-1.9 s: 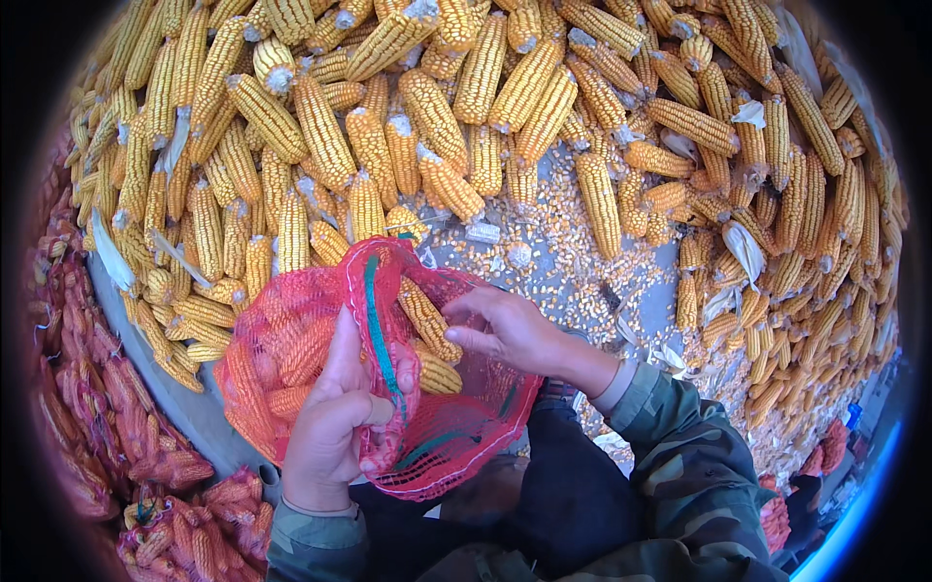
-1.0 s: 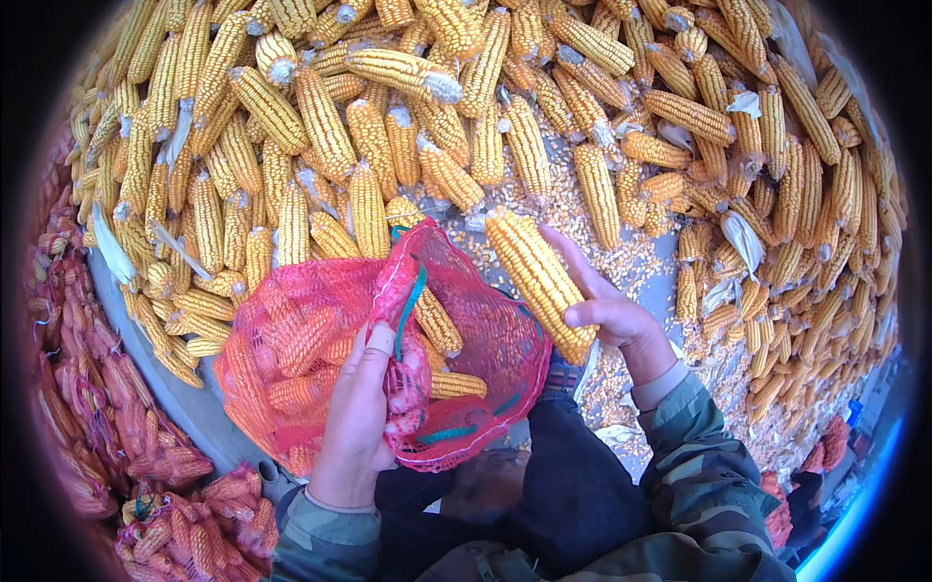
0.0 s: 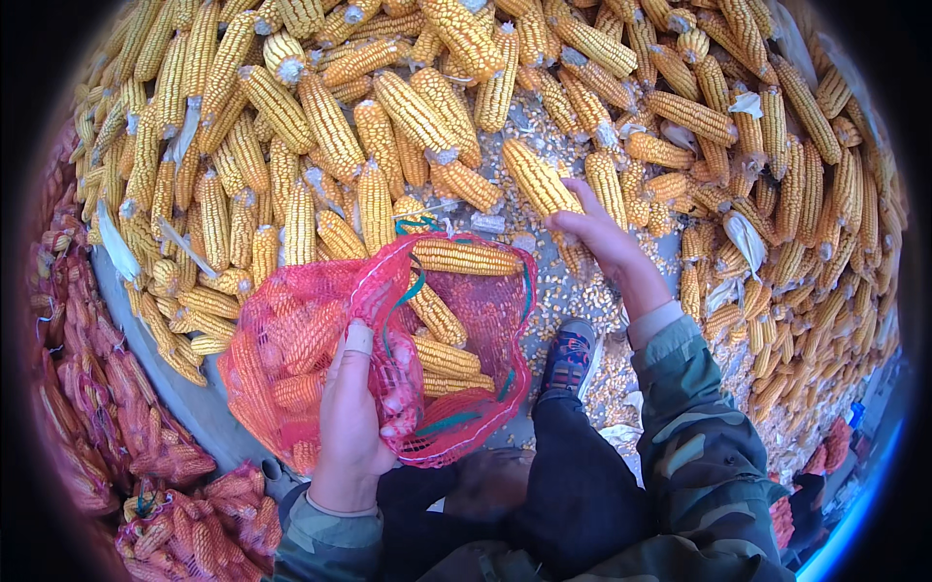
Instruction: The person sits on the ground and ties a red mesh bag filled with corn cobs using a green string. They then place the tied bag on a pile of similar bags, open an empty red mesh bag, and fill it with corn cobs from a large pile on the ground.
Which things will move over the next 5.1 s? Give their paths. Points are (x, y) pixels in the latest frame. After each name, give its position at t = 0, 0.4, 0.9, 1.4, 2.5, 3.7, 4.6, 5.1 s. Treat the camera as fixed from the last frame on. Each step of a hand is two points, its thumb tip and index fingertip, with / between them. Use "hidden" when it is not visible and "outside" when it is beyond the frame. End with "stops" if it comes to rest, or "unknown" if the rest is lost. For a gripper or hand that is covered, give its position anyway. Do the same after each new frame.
red mesh bag with green string: (376, 349) (387, 362) (365, 349) (349, 340) (355, 386) (335, 336) (365, 354) (373, 345)
yellow corn cob: (539, 182) (471, 335) hidden hidden hidden hidden hidden hidden
yellow corn cob: (606, 186) (604, 189) (466, 313) (481, 318) stops
yellow corn cob: (466, 182) (466, 182) (466, 182) (476, 239) hidden hidden hidden hidden
yellow corn cob: hidden hidden hidden hidden hidden (388, 105) (441, 158) (441, 158)
left hand: (350, 322)/(390, 336) (323, 336)/(383, 323) (300, 318)/(357, 340) (290, 313)/(342, 336) (328, 405)/(386, 411) (325, 320)/(364, 308) (307, 337)/(352, 327) (305, 333)/(347, 306)
right hand: (543, 229)/(551, 187) (579, 220)/(618, 191) (511, 280)/(511, 247) (482, 253)/(483, 231) (454, 387)/(446, 325) (436, 158)/(416, 101) (565, 147)/(574, 143) (455, 201)/(476, 135)

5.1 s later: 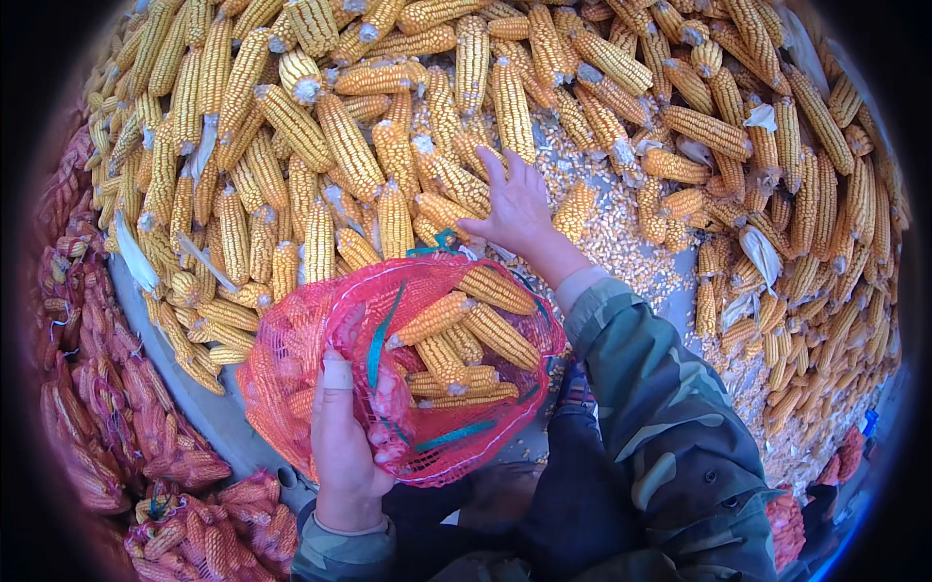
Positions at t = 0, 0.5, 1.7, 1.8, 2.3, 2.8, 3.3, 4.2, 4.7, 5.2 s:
red mesh bag with green string: (393, 367) (382, 365) (367, 365) (376, 366) (363, 387) (351, 373) (378, 377) (390, 354) (436, 372) (446, 358)
yellow corn cob: (572, 215) (572, 215) (572, 215) (558, 248) (521, 329) hidden hidden hidden hidden hidden
yellow corn cob: (478, 157) (507, 177) (445, 359) (432, 358) hidden hidden hidden hidden hidden hidden
yellow corn cob: (454, 182) (478, 205) hidden hidden hidden hidden hidden hidden hidden hidden
yellow corn cob: (444, 214) (444, 214) (444, 214) (444, 214) (444, 214) (427, 228) (577, 220) hidden hidden hidden
yellow corn cob: (511, 111) (511, 111) (511, 111) (511, 111) (511, 111) (511, 111) (511, 111) (548, 248) (537, 335) (537, 335)
short yellow corn cob: hidden hidden hidden hidden hidden hidden (677, 203) (677, 203) (683, 205) (685, 245)
left hand: (327, 355)/(368, 329) (335, 341)/(376, 336) (312, 359)/(364, 364) (312, 365)/(364, 370) (368, 391)/(400, 378) (384, 392)/(412, 372) (381, 377)/(413, 366) (377, 343)/(407, 335) (362, 389)/(386, 379) (371, 347)/(399, 359)
right hand: (473, 219)/(494, 153) (466, 242)/(431, 188) (518, 315)/(519, 272) (552, 280)/(549, 240) (550, 331)/(548, 287) (441, 252)/(460, 214) (589, 229)/(588, 193) (537, 299)/(534, 256) (643, 212)/(680, 188) (647, 276)/(662, 259)

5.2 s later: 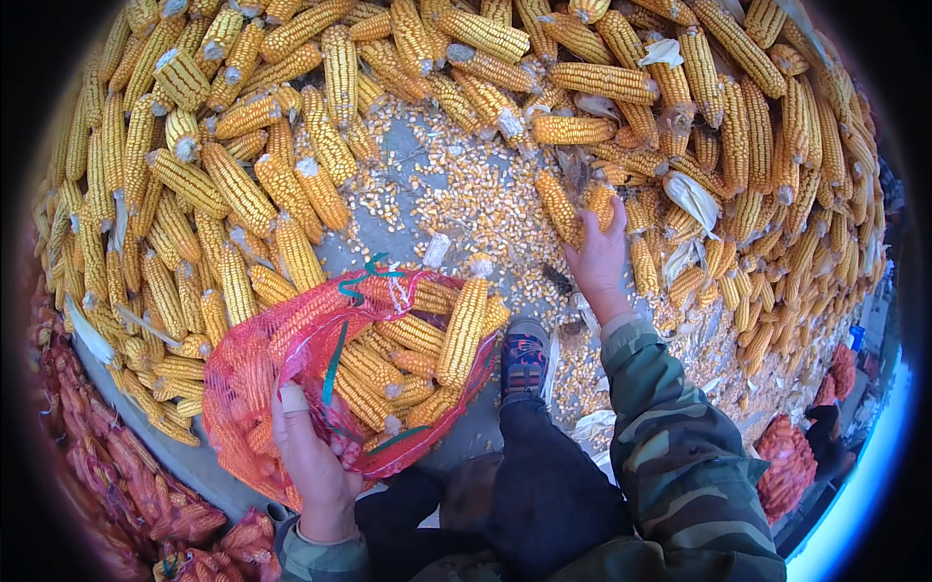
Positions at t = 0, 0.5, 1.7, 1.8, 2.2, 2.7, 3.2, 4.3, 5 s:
red mesh bag with green string: (349, 378) (347, 391) (343, 402) (340, 406) (325, 440) (321, 415) (253, 570) (358, 396) (394, 386)
short yellow corn cob: (599, 207) (364, 383) hidden hidden hidden hidden hidden hidden hidden
yellow corn cob: (558, 208) (558, 208) (549, 218) (541, 218) (423, 453) hidden hidden hidden hidden
left hand: (277, 381)/(305, 388) (273, 401)/(295, 398) (322, 409)/(308, 375) (333, 414)/(326, 386) (295, 441)/(326, 434) (210, 482)/(222, 449) unknown
right hand: (573, 245)/(585, 225) (545, 238)/(564, 210) (540, 240)/(569, 165) (534, 242)/(563, 168) (478, 350)/(471, 310) (474, 333)/(478, 287) (491, 361)/(480, 360) (642, 119)/(681, 132) (664, 225)/(694, 198)

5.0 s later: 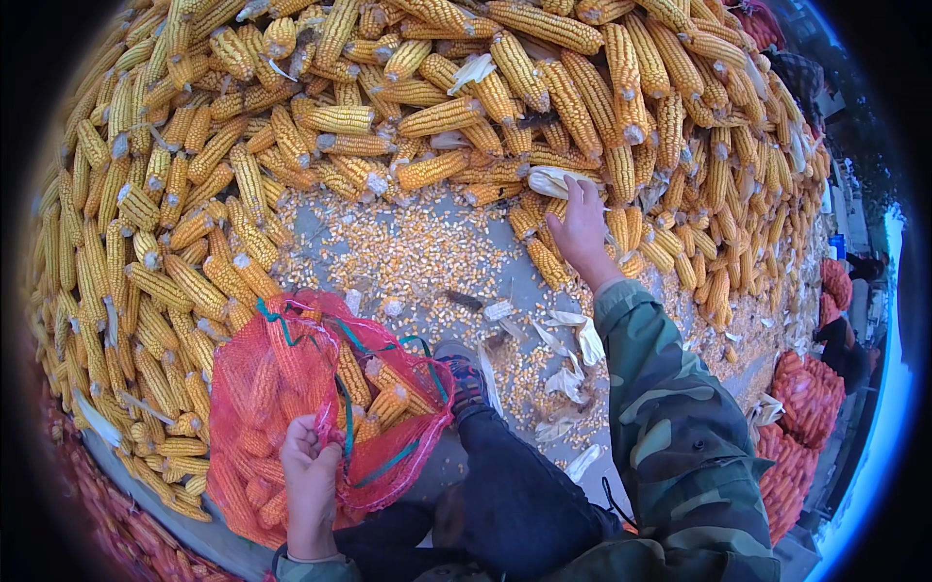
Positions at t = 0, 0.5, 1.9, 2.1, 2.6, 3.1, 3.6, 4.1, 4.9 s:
red mesh bag with green string: (323, 410) (316, 414) (294, 408) (290, 419) (277, 399) (272, 391) (263, 395) (274, 410) (273, 395)
corn cob with white husk: (561, 183) (556, 191) (349, 386) stops
yellow corn cob: (441, 118) (441, 118) (412, 229) (315, 407) hidden hidden hidden hidden hidden
yellow corn cob: (433, 170) (433, 170) (433, 170) (433, 170) (427, 206) hidden hidden hidden hidden
yellow corn cob: (339, 119) (339, 119) (339, 119) (339, 119) (339, 119) (332, 118) (362, 171) (295, 386) (295, 386)
left hand: (338, 443)/(328, 419) (328, 420)/(325, 406) (248, 431)/(256, 406) (214, 449)/(227, 432) (212, 424)/(218, 399) (205, 424)/(213, 403) (210, 423)/(218, 400) (203, 458)/(218, 435) (225, 433)/(241, 413)
right hand: (552, 219)/(570, 183) (563, 202)/(550, 173) (411, 252)/(407, 237) (343, 414)/(321, 376) (444, 209)/(437, 179) (325, 178)/(334, 123) (366, 212)/(381, 159) (354, 334)/(353, 292) (383, 240)/(382, 176)

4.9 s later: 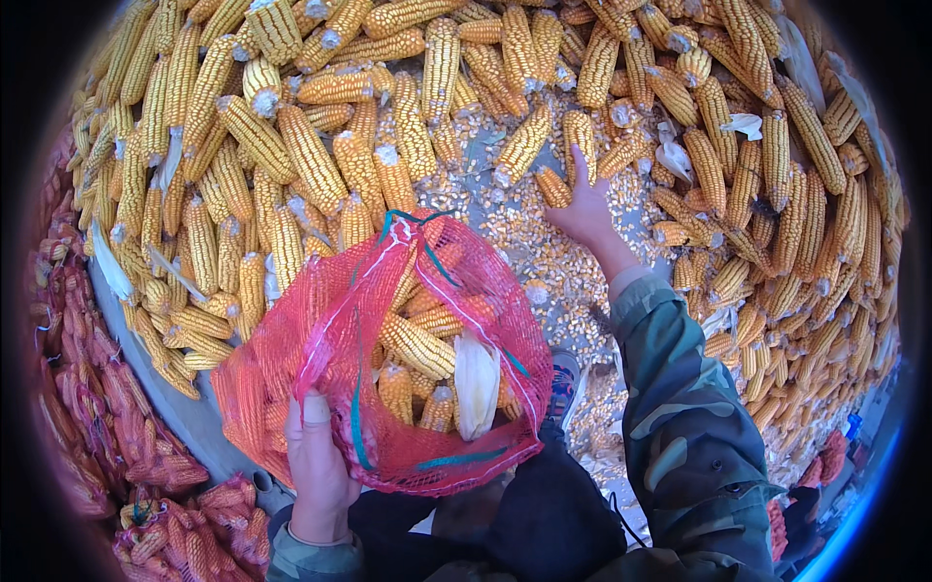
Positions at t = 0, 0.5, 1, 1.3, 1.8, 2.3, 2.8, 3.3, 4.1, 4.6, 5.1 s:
red mesh bag with green string: (386, 356) (368, 388) (388, 370) (392, 343) (404, 336) (413, 329) (424, 350) (429, 351) (383, 425) (390, 461) (411, 410)
yellow corn cob: (580, 145) (402, 395) hidden hidden hidden hidden hidden hidden hidden hidden hidden
yellow corn cob: (553, 188) (434, 438) (425, 406) hidden hidden hidden hidden hidden hidden hidden hidden
yellow corn cob: (523, 144) (523, 144) (523, 144) (529, 141) (451, 359) hidden hidden hidden hidden hidden hidden
yellow corn cob: (622, 154) (622, 154) (622, 154) (622, 154) (622, 154) (565, 225) hidden hidden hidden hidden hidden
yellow corn cob: hidden hidden (705, 171) (705, 171) (705, 171) (705, 171) (693, 156) (693, 152) (410, 371) (433, 359) (433, 359)
left hand: (300, 387)/(327, 359) (264, 431)/(302, 375) (317, 426)/(357, 401) (340, 387)/(369, 361) (317, 367)/(359, 338) (314, 360)/(362, 353) (331, 393)/(373, 366) (336, 385)/(377, 374) (308, 440)/(354, 404) (288, 442)/(333, 424) (280, 428)/(324, 417)
right hand: (551, 212)/(581, 146) (478, 459)/(427, 368) (582, 243)/(590, 231) (504, 147)/(549, 147) (560, 223)/(585, 200) (561, 220)/(561, 209) (677, 184)/(704, 173) (667, 168)/(699, 165) (437, 369)/(433, 338) (617, 450)/(623, 430) (587, 288)/(654, 298)

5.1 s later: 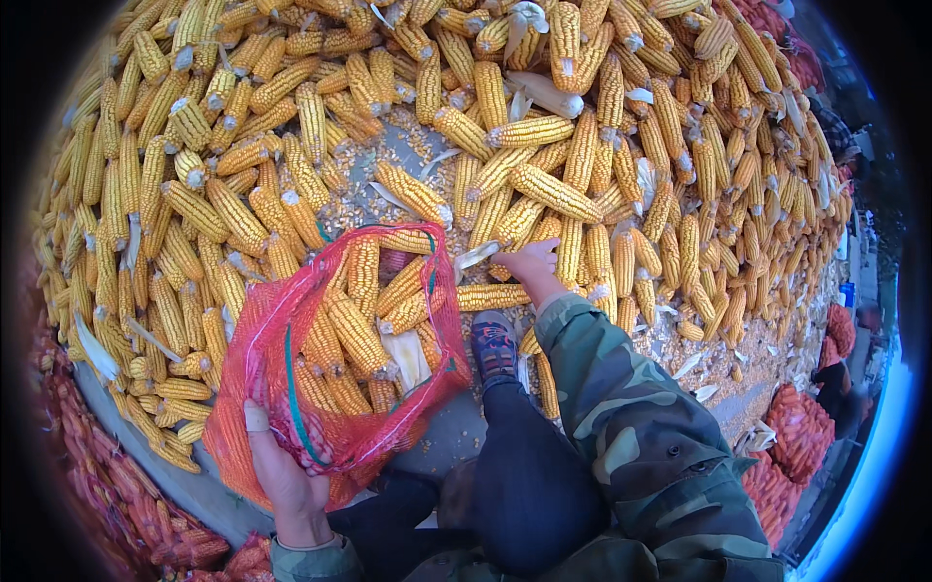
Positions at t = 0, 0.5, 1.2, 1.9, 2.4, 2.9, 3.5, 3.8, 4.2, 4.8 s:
red mesh bag with green string: (338, 364) (322, 364) (318, 380) (325, 433) hidden outside outside hidden outside outside
yellow corn cob: (542, 237) (524, 264) hidden hidden hidden hidden hidden hidden hidden hidden
left hand: (239, 397)/(273, 385) (259, 384)/(301, 379) (307, 418)/(330, 407) (313, 544)/(331, 543) unknown
right hand: (496, 257)/(564, 243) (515, 263)/(532, 256) (452, 256)/(468, 248) (544, 384)/(551, 380) unknown

